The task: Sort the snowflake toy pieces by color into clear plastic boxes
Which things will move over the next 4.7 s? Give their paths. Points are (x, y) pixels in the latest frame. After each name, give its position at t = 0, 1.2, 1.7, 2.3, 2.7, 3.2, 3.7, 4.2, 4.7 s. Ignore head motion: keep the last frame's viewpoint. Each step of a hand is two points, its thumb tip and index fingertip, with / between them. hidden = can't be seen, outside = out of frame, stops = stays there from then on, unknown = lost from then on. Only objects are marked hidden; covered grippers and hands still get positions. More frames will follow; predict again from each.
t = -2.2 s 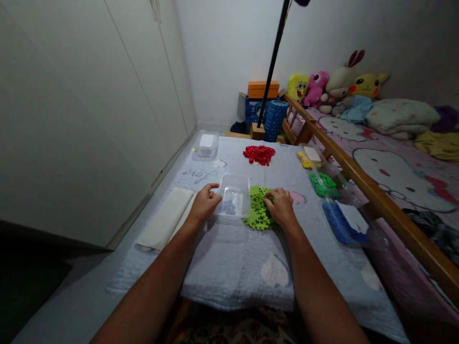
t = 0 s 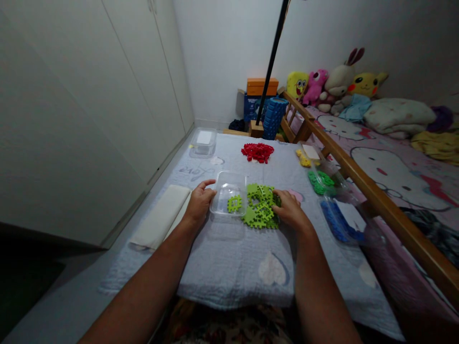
lime green snowflake piece: (275, 200) (225, 207) (225, 207) (225, 207) (225, 207) (225, 207) (225, 207) hidden hidden
lime green round snowflake piece: hidden hidden hidden (253, 190) (254, 191) (251, 190) (233, 204) stops
right hand: (274, 206)/(271, 193) (259, 194)/(254, 193) (236, 208)/(235, 213) (260, 196)/(257, 192) (260, 197)/(257, 195) (261, 188)/(258, 186) (247, 196)/(242, 196) (257, 195)/(255, 186) (255, 195)/(253, 193)

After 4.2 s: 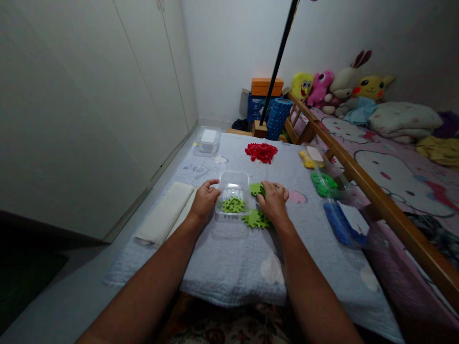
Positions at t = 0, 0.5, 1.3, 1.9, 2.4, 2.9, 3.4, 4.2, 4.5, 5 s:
lime green solid square piece: (257, 189) (255, 191) (234, 197) (234, 205) (234, 205) (234, 205) hidden hidden hidden hidden
lime green ring snowflake piece: hidden hidden hidden (258, 193) (259, 194) (261, 185) (236, 197) (236, 201) stops
right hand: (260, 195)/(258, 185) (258, 195)/(256, 193) (243, 204)/(241, 199) (266, 193)/(262, 191) (263, 201)/(262, 188) (263, 192)/(265, 182) (240, 204)/(241, 194) (266, 197)/(268, 189) (266, 199)/(269, 192) (263, 194)/(266, 187)

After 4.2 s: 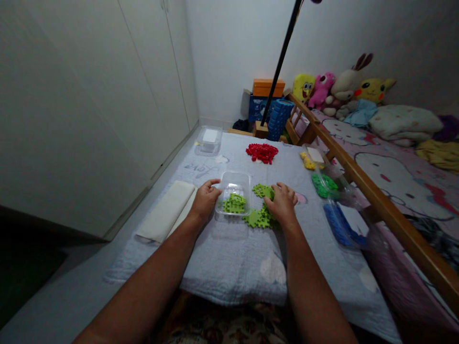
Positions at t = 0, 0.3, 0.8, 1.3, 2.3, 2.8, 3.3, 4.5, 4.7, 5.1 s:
lime green solid snowflake piece: (262, 191) (263, 192) (263, 186) (238, 198) (236, 193) stops
lime green gear snowflake piece: (253, 219) (253, 219) (253, 219) (253, 219) (253, 219) (254, 216) (256, 209) (232, 206) stops
right hand: (267, 197)/(268, 189) (267, 199)/(270, 193) (264, 193)/(267, 187) (242, 203)/(240, 197) (254, 210)/(253, 210) (251, 223)/(246, 208) (255, 209)/(252, 201) (246, 194)/(243, 187) (254, 192)/(251, 187) (267, 196)/(266, 188)

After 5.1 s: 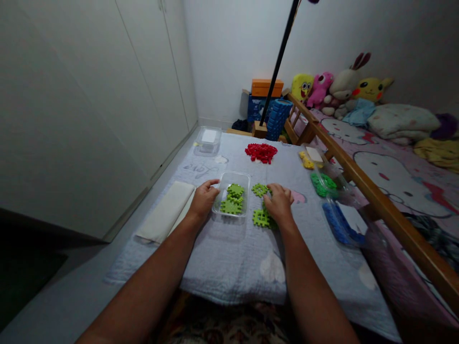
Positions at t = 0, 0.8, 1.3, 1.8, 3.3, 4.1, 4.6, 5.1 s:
lime green snowflake piece: (260, 190) (258, 191) (237, 190) (236, 194) hidden hidden hidden hidden
lime green snowflake piece: (274, 192) (274, 192) (274, 192) (274, 192) (238, 187) (227, 189) (226, 194) (227, 190)
right hand: (266, 195)/(265, 188) (261, 195)/(262, 192) (243, 199)/(242, 192) (247, 195)/(245, 189) (246, 191)/(241, 183) (230, 185)/(225, 182) (224, 200)/(221, 189) (228, 190)/(224, 183)

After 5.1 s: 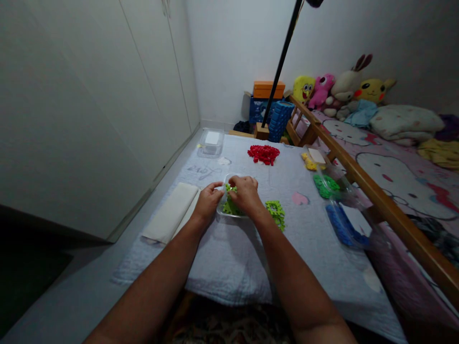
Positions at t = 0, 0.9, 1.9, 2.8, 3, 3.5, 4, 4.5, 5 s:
lime green square frame piece: (274, 206) (274, 206) (271, 201) (238, 202) (238, 202) (238, 202) (238, 202) (238, 202) hidden
lime green open snowflake piece: hidden (261, 220) (261, 220) (261, 220) (261, 220) (261, 219) (262, 211) (263, 192) (234, 200)
right hand: (231, 191)/(228, 185) (248, 192)/(236, 184) (270, 198)/(270, 197) (248, 197)/(246, 196) (262, 194)/(259, 193) (262, 215)/(261, 213) (265, 208)/(264, 207) (268, 189)/(269, 182) (240, 197)/(240, 197)

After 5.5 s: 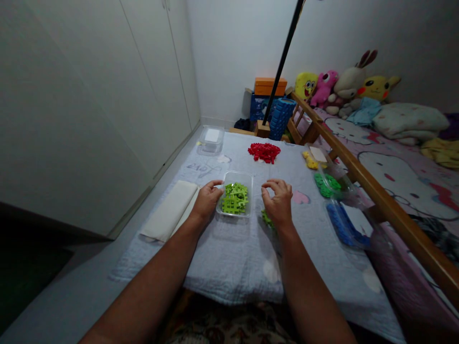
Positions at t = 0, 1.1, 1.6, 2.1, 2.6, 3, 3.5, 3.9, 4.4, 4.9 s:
lime green open snowflake piece: hidden (264, 194) (241, 183) (238, 184) stops
lime green snowflake piece: (267, 219) (267, 219) (267, 219) (267, 219) (267, 219) (267, 219) (267, 219) (267, 221) (262, 211) (266, 200)
right hand: (264, 189)/(260, 188) (268, 193)/(269, 192) (247, 179)/(244, 177) (248, 179)/(245, 176) (245, 187)/(237, 185) (245, 185)/(241, 186) (264, 208)/(260, 200) (264, 215)/(260, 212) (258, 215)/(257, 205) (262, 202)/(259, 192)

